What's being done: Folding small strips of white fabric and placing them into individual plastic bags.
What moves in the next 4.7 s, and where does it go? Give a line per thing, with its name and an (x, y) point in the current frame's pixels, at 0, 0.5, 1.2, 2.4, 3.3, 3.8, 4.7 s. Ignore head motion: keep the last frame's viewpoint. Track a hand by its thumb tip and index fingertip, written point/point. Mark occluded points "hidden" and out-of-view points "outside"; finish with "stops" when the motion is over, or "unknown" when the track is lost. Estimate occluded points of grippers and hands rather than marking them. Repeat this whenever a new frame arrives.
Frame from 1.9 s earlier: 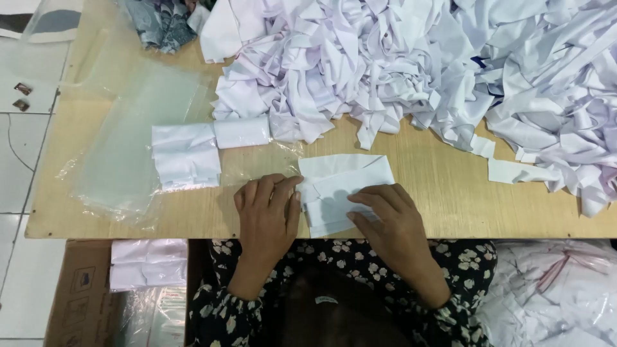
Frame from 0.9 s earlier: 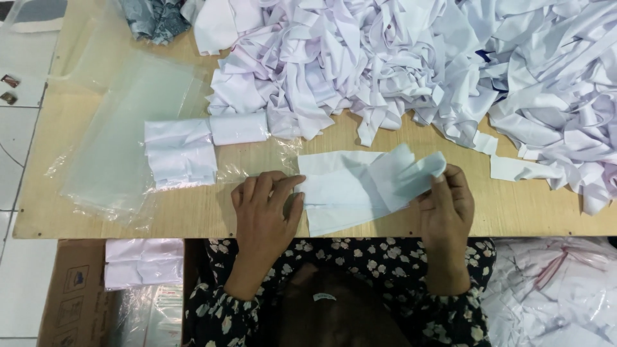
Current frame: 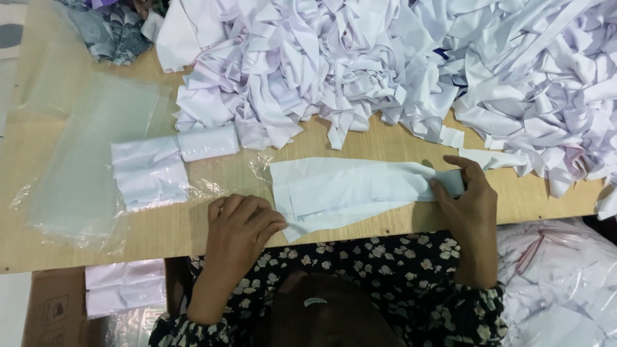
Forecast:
white fabric strip: (359, 192) (356, 192) (353, 199) (344, 197) (375, 190) (367, 193) (352, 197)
left hand: (288, 219)/(282, 217) (292, 168)/(291, 148) (299, 213)/(305, 208) (277, 188)/(278, 174) (345, 238)/(334, 184) (363, 238)/(345, 182) (386, 237)/(374, 184)
right hand: (431, 184)/(448, 160) (381, 170)/(377, 151) (389, 171)/(384, 169) (390, 182)/(380, 175) (316, 224)/(331, 169) (388, 202)/(400, 166) (410, 181)/(417, 180)

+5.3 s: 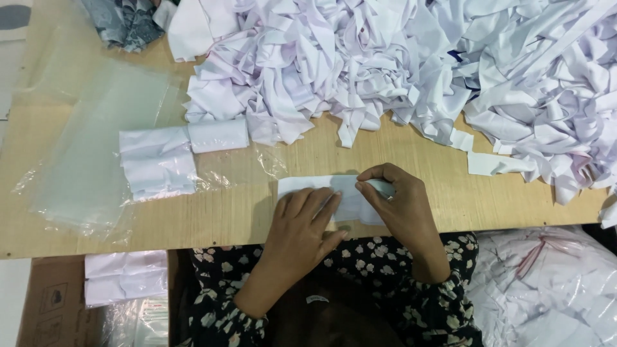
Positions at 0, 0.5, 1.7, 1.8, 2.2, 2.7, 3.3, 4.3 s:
white fabric strip: (339, 198) (325, 202) (325, 199) (325, 199) (319, 201) (322, 201) (324, 200) (335, 202)
left hand: (347, 232)/(339, 192) (349, 234)/(321, 171) (303, 217)/(304, 205) (302, 218)/(301, 202) (311, 213)/(312, 196) (298, 202)/(305, 187) (321, 195)/(319, 169) (312, 189)/(317, 175)
right hand: (360, 182)/(362, 180) (358, 183)/(337, 173) (362, 193)/(353, 169) (354, 189)/(344, 170) (330, 190)/(325, 187) (351, 190)/(343, 193) (332, 186)/(322, 175) (360, 203)/(370, 196)

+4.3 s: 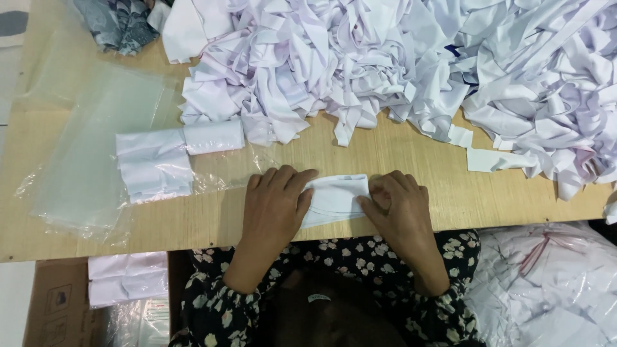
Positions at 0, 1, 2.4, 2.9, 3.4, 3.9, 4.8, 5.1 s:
white fabric strip: (335, 200) (341, 188) (345, 191) (350, 194) (339, 189) (345, 190) (345, 186) (325, 213)
left hand: (311, 187)/(315, 173) (307, 223)/(323, 206) (342, 229)/(345, 201) (340, 197)/(337, 182) (339, 186)/(327, 170) (336, 188)/(329, 175) (344, 227)/(335, 213) (328, 227)/(302, 170)
right hand: (359, 200)/(369, 193) (321, 236)/(323, 221) (347, 220)/(347, 212) (358, 190)/(358, 184) (323, 213)/(339, 167) (333, 234)/(353, 178) (357, 213)/(351, 195) (349, 225)/(335, 216)

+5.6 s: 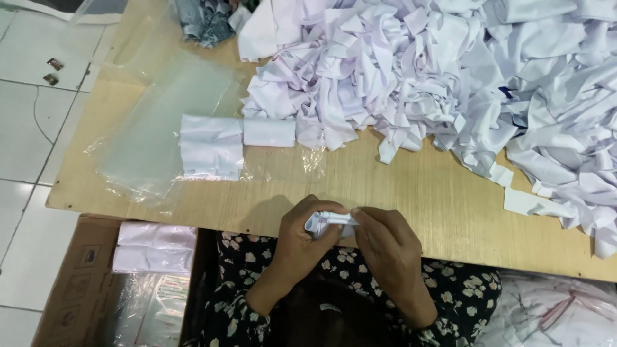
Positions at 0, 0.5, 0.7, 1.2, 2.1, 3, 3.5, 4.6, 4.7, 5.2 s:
white fabric strip: (331, 223) (319, 216) (347, 203) (390, 197) (356, 214) (288, 206) (281, 204) (288, 225) stops
clear plastic bag of folded white fabric: (244, 148) (244, 148) (244, 148) (257, 157) (266, 167) (273, 183) (273, 183) (295, 202) (297, 202) (294, 196)
left hand: (337, 230)/(344, 211) (324, 219)/(324, 201) (318, 191)/(309, 165) (327, 195)/(320, 200) (325, 221)/(319, 219) (334, 245)/(328, 243) (332, 258)/(328, 252) (286, 268)/(291, 261) (288, 269)/(289, 260) (281, 238)/(275, 244)
right hand: (357, 227)/(356, 210) (343, 228)/(337, 213) (363, 218)/(361, 203) (402, 220)/(405, 199) (373, 228)/(365, 211) (330, 244)/(324, 229) (328, 258)/(321, 253) (335, 251)/(328, 243) (333, 250)/(328, 246) (323, 223)/(330, 225)

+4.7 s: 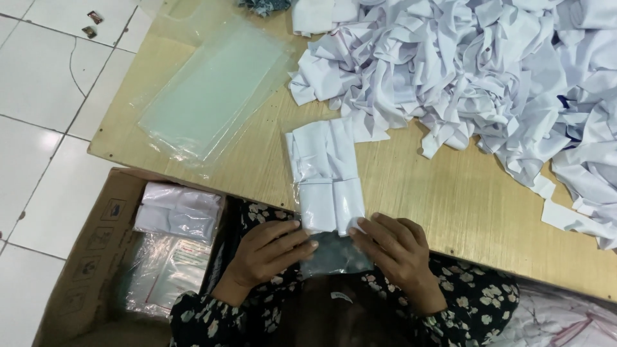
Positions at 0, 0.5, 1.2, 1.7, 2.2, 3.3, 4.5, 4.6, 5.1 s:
clear plastic bag of folded white fabric: (327, 184) (324, 177) (321, 180) (339, 207) (423, 213) (410, 202) (414, 201) (412, 202) (405, 214)
left hand: (311, 250)/(314, 241) (309, 218)/(302, 224) (300, 226)/(307, 206) (343, 250)/(333, 228) (419, 162)/(407, 174) (409, 193)/(417, 154) (413, 196)/(414, 151) (409, 195)/(413, 154) (414, 191)/(387, 122)
right hand: (357, 238)/(354, 233) (353, 210)/(359, 212) (340, 248)/(347, 213) (370, 240)/(383, 227) (508, 185)/(504, 145) (417, 182)/(427, 146) (424, 173)/(426, 141) (417, 171)/(422, 141) (425, 188)/(433, 163)

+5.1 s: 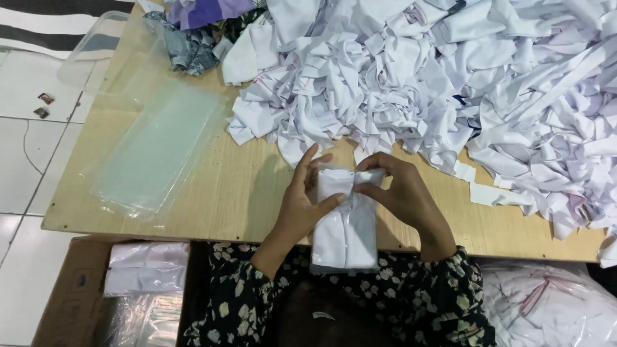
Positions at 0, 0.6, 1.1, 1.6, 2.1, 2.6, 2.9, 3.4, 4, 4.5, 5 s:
clear plastic bag of folded white fabric: (345, 219) (341, 212) (262, 241) (128, 289) (139, 285) (139, 285) (141, 278) (151, 277) (184, 247) stops
left hand: (347, 197)/(315, 144) (335, 192)/(323, 194) (232, 231)/(240, 232) (99, 293)/(107, 299) (117, 285)/(97, 275) (146, 275)/(126, 263) (152, 271)/(131, 258) (163, 266)/(144, 255) (171, 255)/(166, 246) (307, 174)/(305, 145) (343, 123)/(338, 91)
right hand: (358, 193)/(360, 171) (360, 189)/(361, 189) (298, 269)/(294, 216) (170, 290)/(144, 276) (170, 339)/(167, 298) (168, 345)/(174, 296) (170, 340)/(179, 292) (179, 326)/(193, 284) (229, 314)/(212, 287) (340, 185)/(332, 169) (387, 125)/(429, 99)

